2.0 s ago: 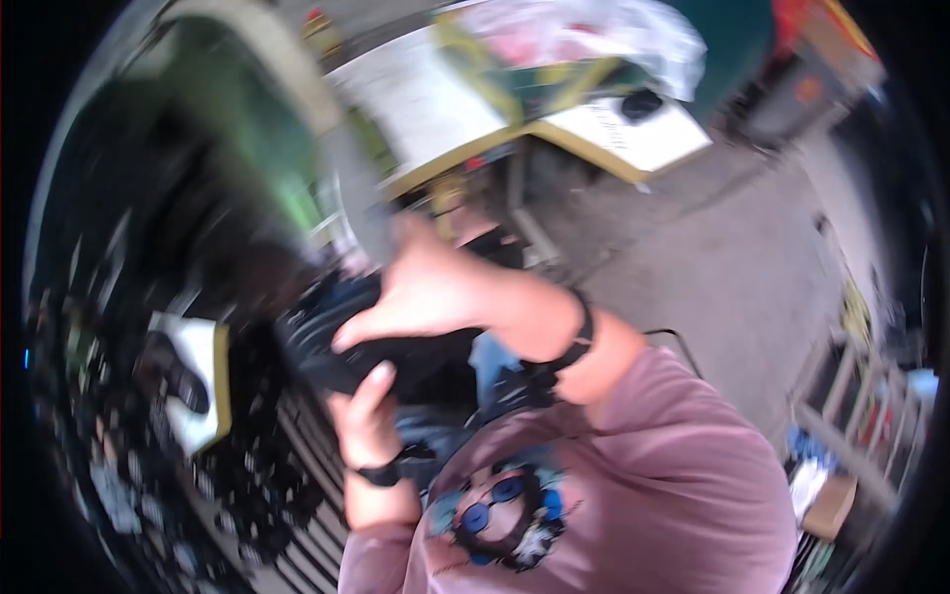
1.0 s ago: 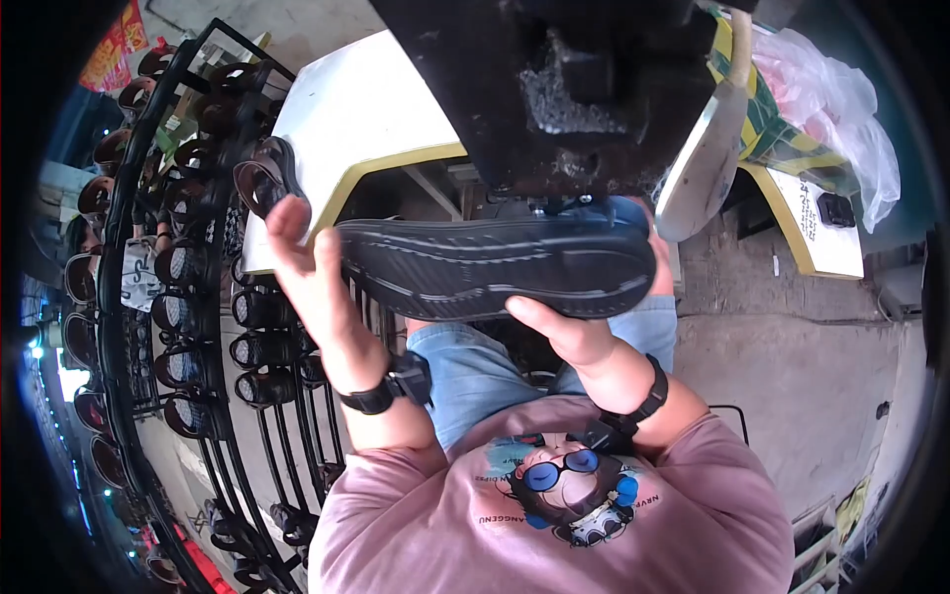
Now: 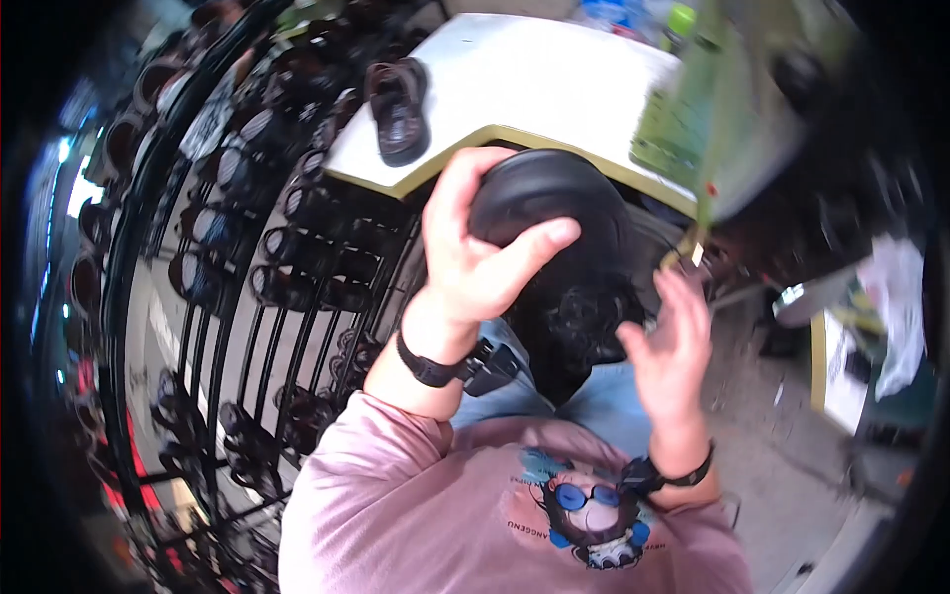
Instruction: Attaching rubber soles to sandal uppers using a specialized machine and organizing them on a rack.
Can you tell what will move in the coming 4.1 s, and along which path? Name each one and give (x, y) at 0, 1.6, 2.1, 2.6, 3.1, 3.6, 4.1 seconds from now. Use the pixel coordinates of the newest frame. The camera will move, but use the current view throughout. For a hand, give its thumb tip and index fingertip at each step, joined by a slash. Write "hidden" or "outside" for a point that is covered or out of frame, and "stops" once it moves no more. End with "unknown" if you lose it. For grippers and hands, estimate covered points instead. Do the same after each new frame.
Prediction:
brown sandal with black sole: hidden hidden (355, 377) (360, 345) (320, 302) (407, 93) (587, 369)
brown sandal with black sole: hidden hidden (386, 376) (397, 355) (358, 259) (486, 91) (519, 97)
left hand: (577, 217)/(538, 161) (423, 272)/(427, 276) (389, 395)/(387, 403) (407, 360)/(403, 358) (365, 274)/(362, 253) (456, 119)/(436, 97) (606, 441)/(637, 353)
right hand: (613, 325)/(658, 279) (406, 146)/(444, 105) unknown

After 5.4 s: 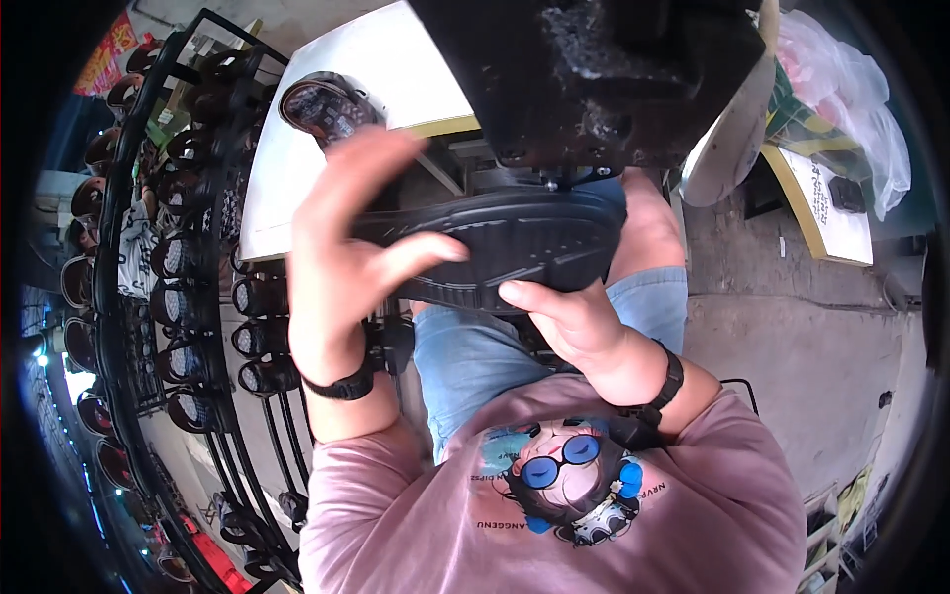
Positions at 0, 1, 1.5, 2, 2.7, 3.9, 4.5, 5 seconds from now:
brown sandal with black sole: (490, 249) (574, 260) (519, 246) (554, 263) (370, 289) (273, 177) stops
brown sandal with black sole: (332, 113) (332, 113) (332, 113) (332, 113) (332, 113) (630, 283) (565, 254) (518, 254)
left hand: (444, 238)/(389, 150) (534, 293)/(512, 231) (332, 242)/(360, 209) (546, 252)/(528, 219) (374, 280)/(330, 250) (621, 311)/(615, 257) (456, 291)/(463, 234) (464, 283)/(442, 193)
right hand: (510, 294)/(505, 233) (544, 400)/(545, 343) (553, 282)/(553, 243) (528, 302)/(561, 219) (574, 267)/(584, 215) (599, 409)/(638, 343) (664, 318)/(658, 246) (541, 308)/(532, 234)

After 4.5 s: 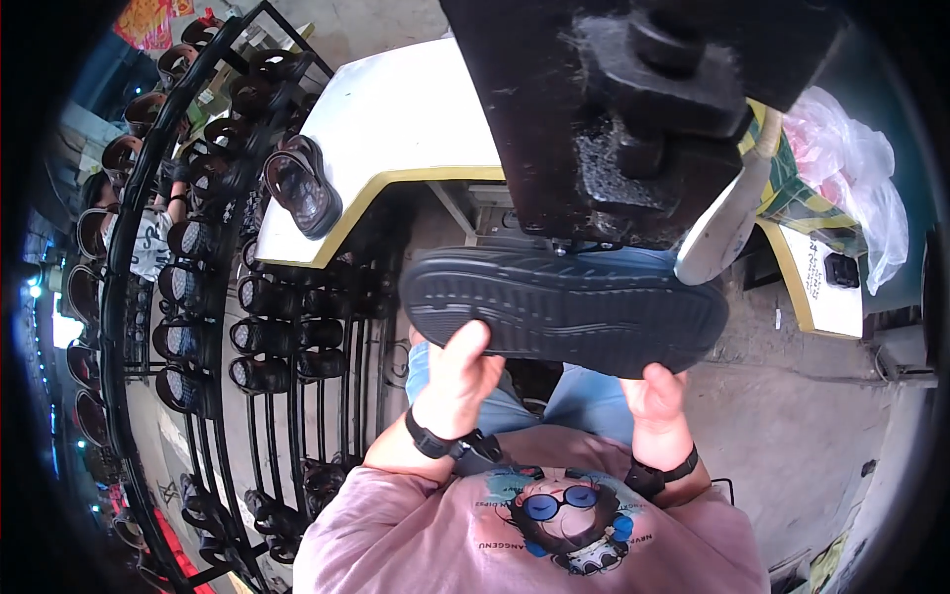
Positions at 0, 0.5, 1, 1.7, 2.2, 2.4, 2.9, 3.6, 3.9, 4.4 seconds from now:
brown sandal with black sole: (564, 309) (522, 303) (562, 332) (585, 301) (555, 301) (514, 297) (557, 308) (553, 328) (580, 317) (491, 302)
left hand: (460, 328)/(474, 277) (470, 323)/(464, 238) (545, 376)/(519, 302) (542, 341)/(546, 288) (438, 317)/(456, 252) (366, 220)/(353, 207) (545, 310)/(527, 277) (548, 323)/(532, 279) (568, 320)/(554, 275) (485, 280)/(466, 244)
right hand: (648, 378)/(652, 311) (536, 355)/(538, 287) (588, 333)/(597, 305) (539, 414)/(570, 410) (580, 350)/(588, 300) (534, 337)/(535, 298) (542, 342)/(592, 278) (576, 345)/(613, 294) (598, 337)/(635, 289) (548, 328)/(569, 283)

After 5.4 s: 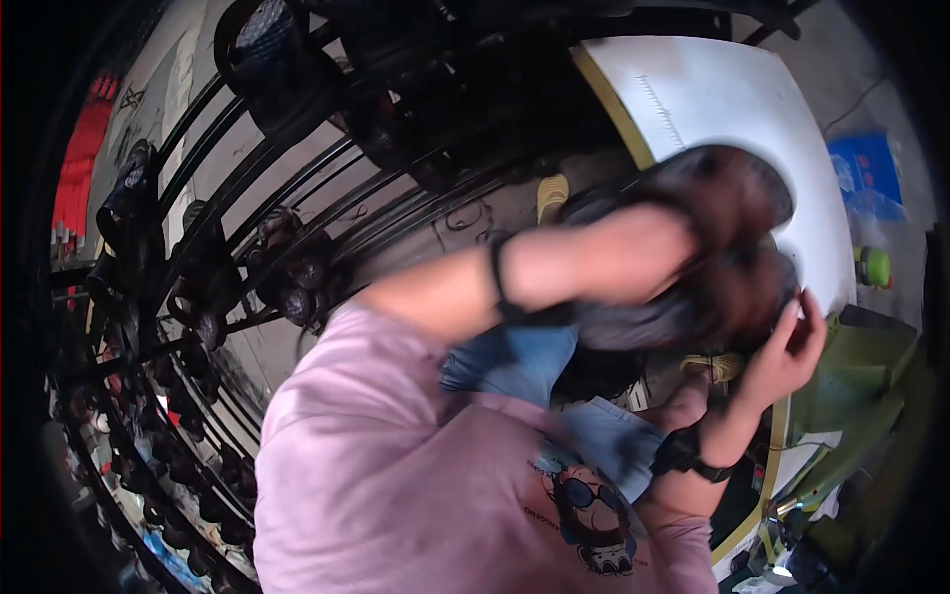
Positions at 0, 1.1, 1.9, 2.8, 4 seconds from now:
brown sandal with black sole: hidden hidden (132, 246) hidden (720, 124)
brown sandal with black sole: hidden hidden (150, 210) hidden (780, 181)
left hand: (689, 269)/(702, 253) (466, 223)/(470, 226) (149, 210)/(145, 228) (159, 182)/(146, 167) (652, 188)/(702, 165)
right hand: (792, 303)/(804, 291) (669, 163)/(700, 118) unknown

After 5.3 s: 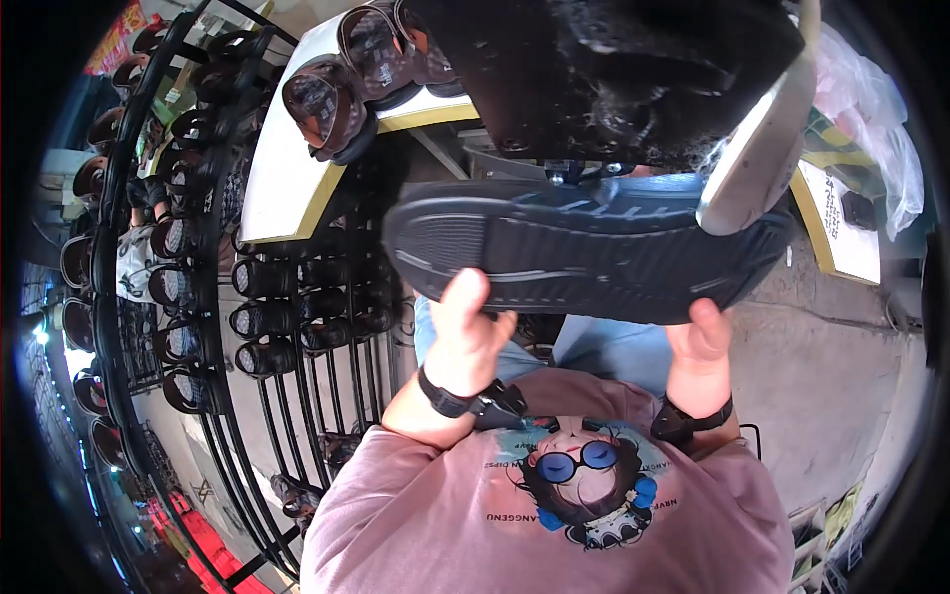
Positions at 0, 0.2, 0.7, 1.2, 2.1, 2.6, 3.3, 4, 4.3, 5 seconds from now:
brown sandal with black sole: (586, 249) (517, 246) (515, 246) (570, 257) (531, 242) (561, 247) (562, 260) (262, 164) stops
brown sandal with black sole: (328, 108) (328, 108) (328, 108) (328, 108) (328, 108) (328, 108) (328, 108) (328, 110) (320, 232) (680, 280)
left hand: (443, 279)/(475, 227) (338, 257)/(373, 182) (479, 272)/(462, 202) (562, 302)/(555, 219) (284, 236)/(335, 194) (548, 265)/(526, 221) (501, 253)/(485, 197) (357, 169)/(340, 153) (383, 260)/(333, 206) (635, 295)/(638, 257)
right hand: (698, 312)/(699, 236) (606, 306)/(613, 241) (498, 290)/(511, 230) (545, 257)/(601, 187) (549, 290)/(550, 245) (529, 287)/(571, 214) (588, 273)/(611, 201) (512, 300)/(508, 257) (480, 302)/(481, 222) (626, 448)/(614, 375)

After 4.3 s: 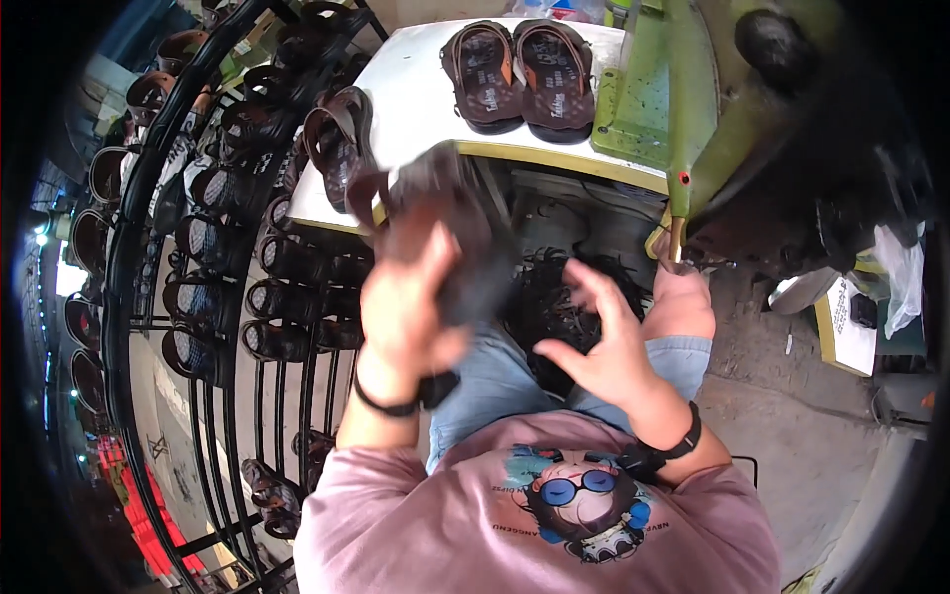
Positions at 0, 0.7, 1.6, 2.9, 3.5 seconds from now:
brown sandal with black sole: (438, 238) (727, 345) (613, 308) (670, 311) (612, 301)
left hand: (472, 280)/(451, 216) (691, 358)/(698, 328) (554, 318)/(522, 182) (585, 333)/(599, 269) (570, 231)/(525, 186)
right hand: (545, 341)/(569, 268) (649, 491)/(649, 426) (604, 357)/(614, 302) (644, 402)/(647, 327) (586, 336)/(593, 291)

